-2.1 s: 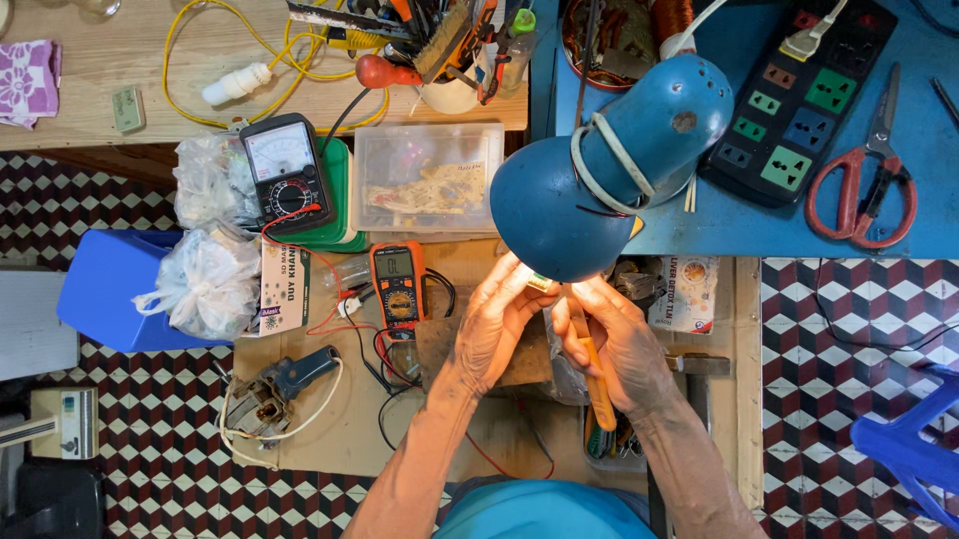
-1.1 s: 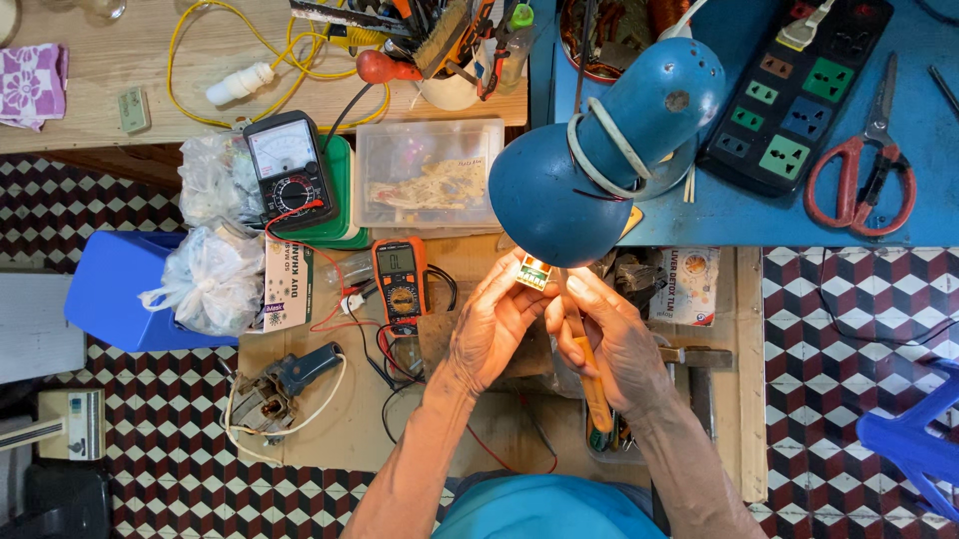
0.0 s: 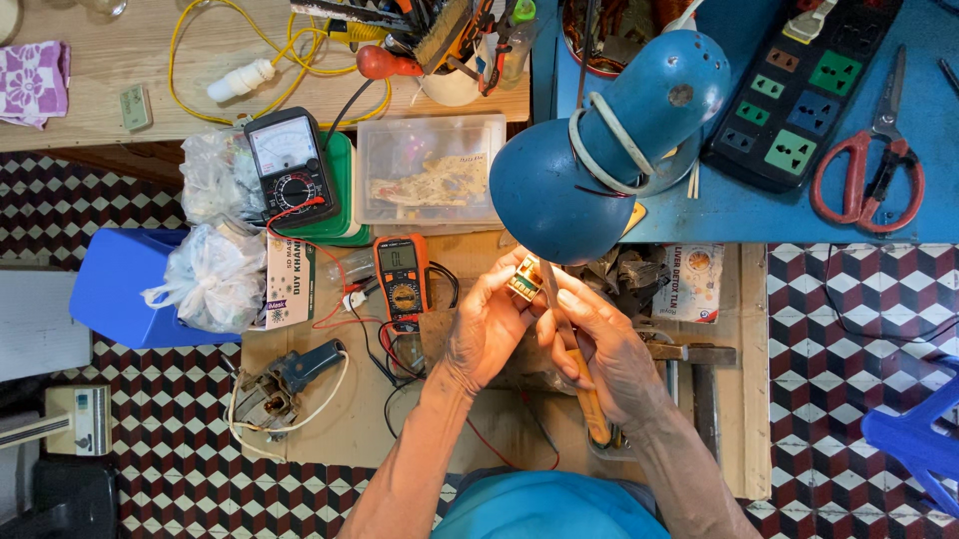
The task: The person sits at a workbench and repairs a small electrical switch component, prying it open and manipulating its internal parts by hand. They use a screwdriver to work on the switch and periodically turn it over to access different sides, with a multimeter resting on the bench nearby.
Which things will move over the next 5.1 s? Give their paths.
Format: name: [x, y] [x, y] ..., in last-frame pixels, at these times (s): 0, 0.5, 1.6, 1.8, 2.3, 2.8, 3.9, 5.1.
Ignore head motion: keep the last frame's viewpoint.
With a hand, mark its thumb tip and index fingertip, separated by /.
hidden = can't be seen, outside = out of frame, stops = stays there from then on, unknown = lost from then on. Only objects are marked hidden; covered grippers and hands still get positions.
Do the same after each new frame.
small cream and green switch component: [527, 280] [525, 283] [531, 288] [530, 287] [524, 284] [516, 297] [504, 303] [518, 317]
wooden-handled flat blade tool: [574, 352] [571, 356] [574, 358] [574, 356] [580, 368] [571, 378] [552, 377] [568, 370]
left hand: [505, 266]/[533, 253] [503, 271]/[531, 254] [504, 284]/[534, 260] [503, 283]/[535, 261] [516, 301]/[520, 256] [524, 323]/[510, 272] [518, 332]/[491, 278] [521, 343]/[505, 305]
right hand: [571, 294]/[535, 275] [569, 299]/[531, 286] [579, 305]/[541, 286] [579, 304]/[543, 279] [585, 317]/[550, 287] [574, 325]/[542, 298] [552, 325]/[523, 315] [547, 329]/[540, 314]

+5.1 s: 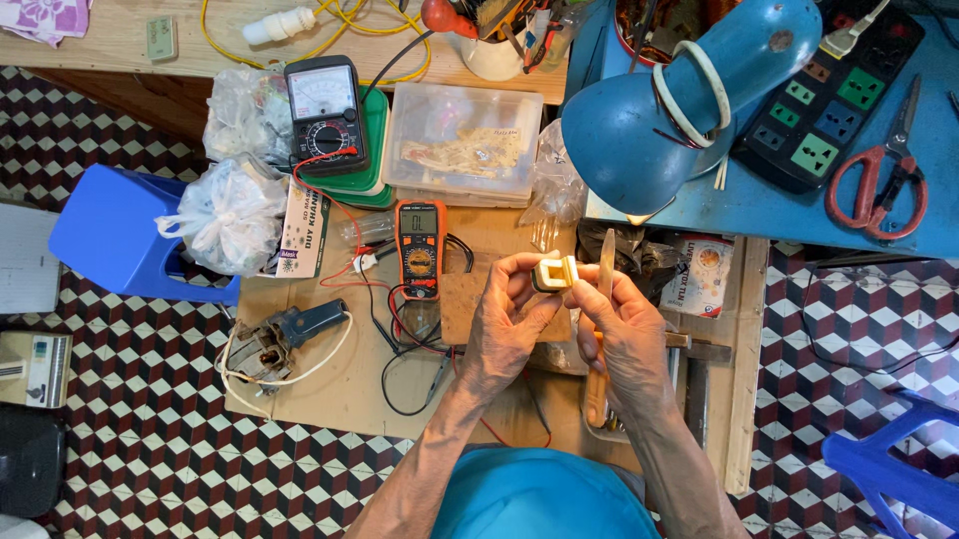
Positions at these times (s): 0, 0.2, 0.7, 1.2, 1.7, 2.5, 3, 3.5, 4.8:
small cream and green switch component: [556, 274] [560, 278] [560, 277] [567, 282] [571, 263] [575, 250] [576, 251] [571, 254] [566, 268]
wooden-handled flat blade tool: [601, 328] [605, 330] [603, 331] [607, 333] [615, 314] [616, 300] [615, 302] [608, 307] [598, 341]
left hand: [557, 300]/[544, 262] [558, 299]/[548, 262] [557, 300]/[549, 261] [571, 316]/[555, 273] [571, 280]/[561, 242] [573, 269]/[564, 232] [572, 269]/[565, 228] [569, 271]/[563, 228] [544, 269]/[557, 241]
right hand: [586, 286]/[576, 274] [588, 287]/[576, 275] [590, 289]/[577, 276] [591, 293]/[578, 281] [597, 270]/[581, 278] [603, 256]/[586, 261] [601, 259]/[583, 263] [594, 264]/[574, 279] [573, 308]/[590, 258]

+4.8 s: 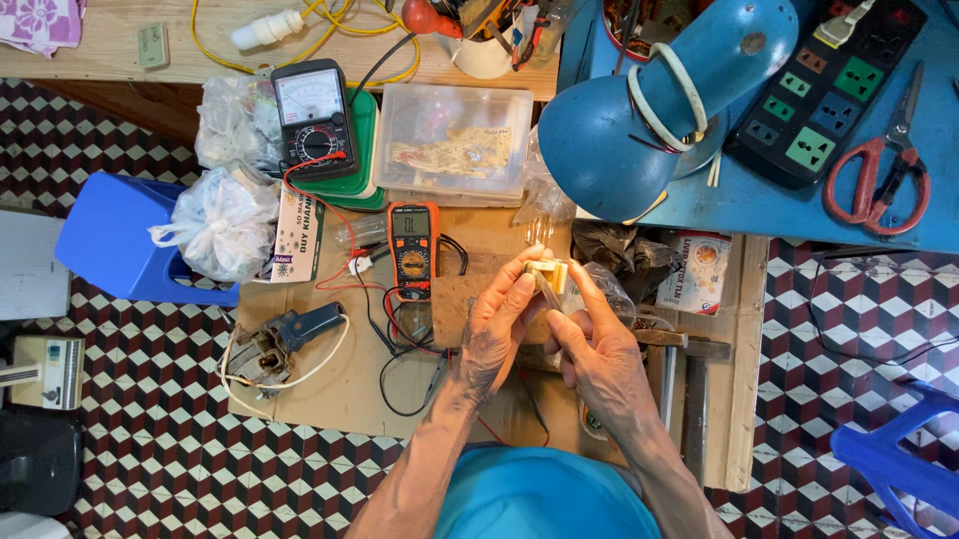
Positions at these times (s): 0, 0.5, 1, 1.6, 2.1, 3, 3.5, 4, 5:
small cream and green switch component: [548, 277] [547, 278] [543, 281] [545, 284] [543, 284] [524, 299] stops
wooden-handled flat blade tool: [581, 352] [580, 353] [578, 359] [581, 372] [580, 370] [565, 385] [563, 392] [562, 396] [571, 400]
left hand: [525, 280]/[540, 249] [533, 285]/[541, 258] [542, 298]/[538, 265] [546, 304]/[542, 270] [547, 300]/[539, 269] [515, 316]/[516, 281] [523, 321]/[514, 279] [524, 325]/[514, 289] [524, 326]/[517, 293]
right hand: [556, 319]/[575, 266] [551, 316]/[572, 266] [553, 313]/[565, 266] [559, 315]/[566, 272] [556, 314]/[560, 286] [535, 337]/[546, 289] [540, 333]/[548, 290] [536, 334]/[543, 297] [544, 338]/[546, 300]

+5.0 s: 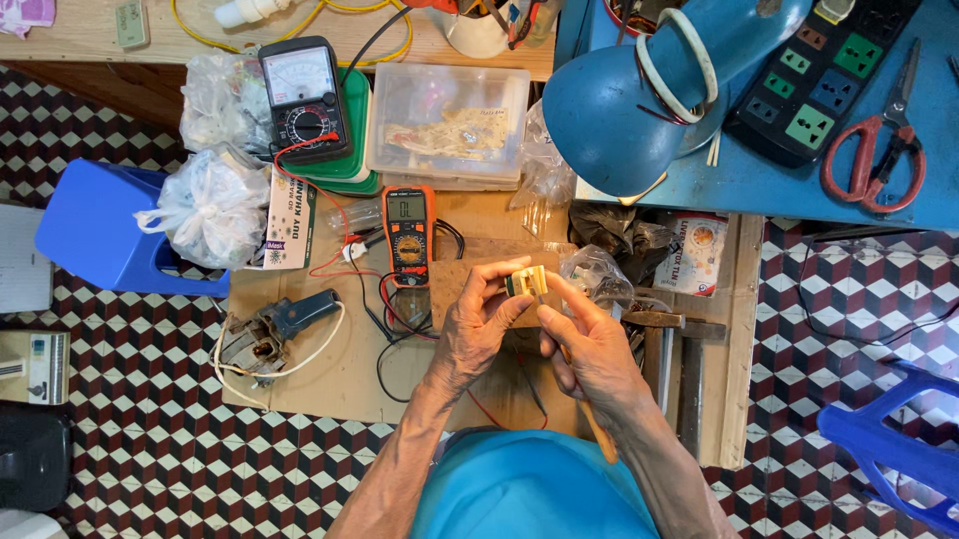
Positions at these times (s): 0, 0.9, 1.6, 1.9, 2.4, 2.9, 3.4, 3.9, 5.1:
small cream and green switch component: [526, 281] [522, 288] [516, 296] [511, 299] [504, 299] [508, 300] [516, 313] [518, 304] [492, 361]
wooden-handled flat blade tool: [574, 374] [569, 378] [565, 381] [567, 372] [580, 360] [554, 375] [591, 353] [597, 343] [581, 427]
left hand: [526, 302]/[519, 268] [521, 308]/[512, 275] [520, 312]/[511, 279] [511, 315]/[503, 287] [510, 312]/[505, 284] [513, 310]/[504, 289] [520, 327]/[516, 303] [500, 314]/[508, 280] [465, 344]/[507, 329]
right hand: [547, 313]/[547, 276] [544, 316]/[540, 282] [540, 318]/[533, 292] [534, 318]/[531, 287] [540, 313]/[524, 293] [524, 318]/[524, 291] [543, 315]/[537, 306] [566, 293]/[558, 281] [537, 402]/[521, 342]

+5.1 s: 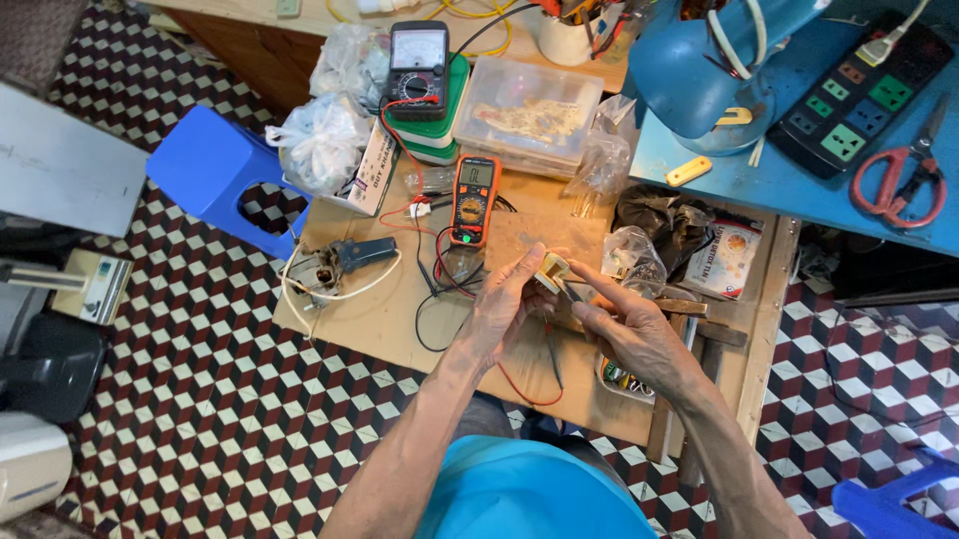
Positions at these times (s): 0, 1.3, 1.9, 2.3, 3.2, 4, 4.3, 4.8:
small cream and green switch component: [550, 273] [556, 219] [564, 220] [566, 216] [554, 222] [559, 229] [559, 230] [559, 242]
wooden-handled flat blade tool: [617, 340] [597, 296] [609, 287] [600, 283] [600, 285] [589, 294] [585, 293] [575, 311]
left hand: [533, 249]/[566, 252] [543, 197]/[568, 212] [563, 194]/[570, 222] [559, 194]/[578, 209] [549, 200]/[568, 215] [552, 206]/[565, 219] [552, 207]/[561, 229] [555, 218]/[559, 241]
right hand: [584, 309]/[576, 266] [580, 259]/[590, 230] [578, 253]/[585, 218] [572, 244]/[584, 214] [581, 257]/[591, 228] [571, 254]/[579, 223] [573, 257]/[581, 224] [570, 262]/[571, 242]

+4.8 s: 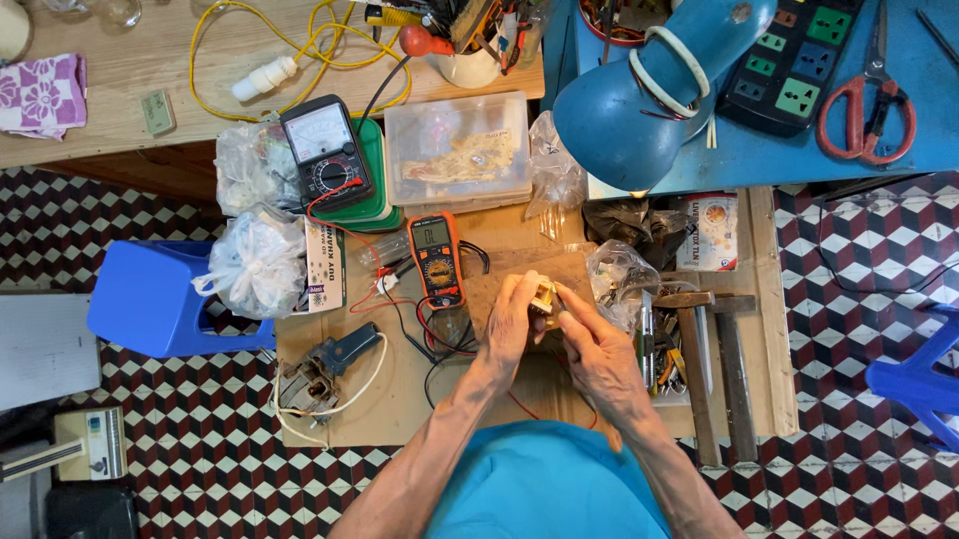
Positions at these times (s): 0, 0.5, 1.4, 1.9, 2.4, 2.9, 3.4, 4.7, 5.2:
small cream and green switch component: [542, 296] [543, 300] [536, 296] [537, 287] [548, 299] [550, 303] [548, 311] [505, 284] [494, 313]
wooden-handled flat blade tool: [586, 370] [597, 381] [593, 365] [580, 377] [604, 345] [612, 340] [620, 330] [580, 343] [599, 330]
left hand: [530, 275]/[541, 294] [532, 280]/[544, 299] [518, 275]/[533, 282] [517, 263]/[548, 284] [530, 278]/[559, 280] [562, 328]/[561, 280] [547, 334]/[556, 287] [478, 262]/[519, 274] [475, 300]/[490, 295]
right hand: [563, 320]/[554, 291] [582, 321]/[563, 297] [564, 334]/[555, 296] [574, 318]/[558, 289] [576, 308]/[568, 298] [581, 303]/[569, 298] [580, 304]/[576, 305] [556, 312]/[557, 277] [583, 312]/[586, 278]

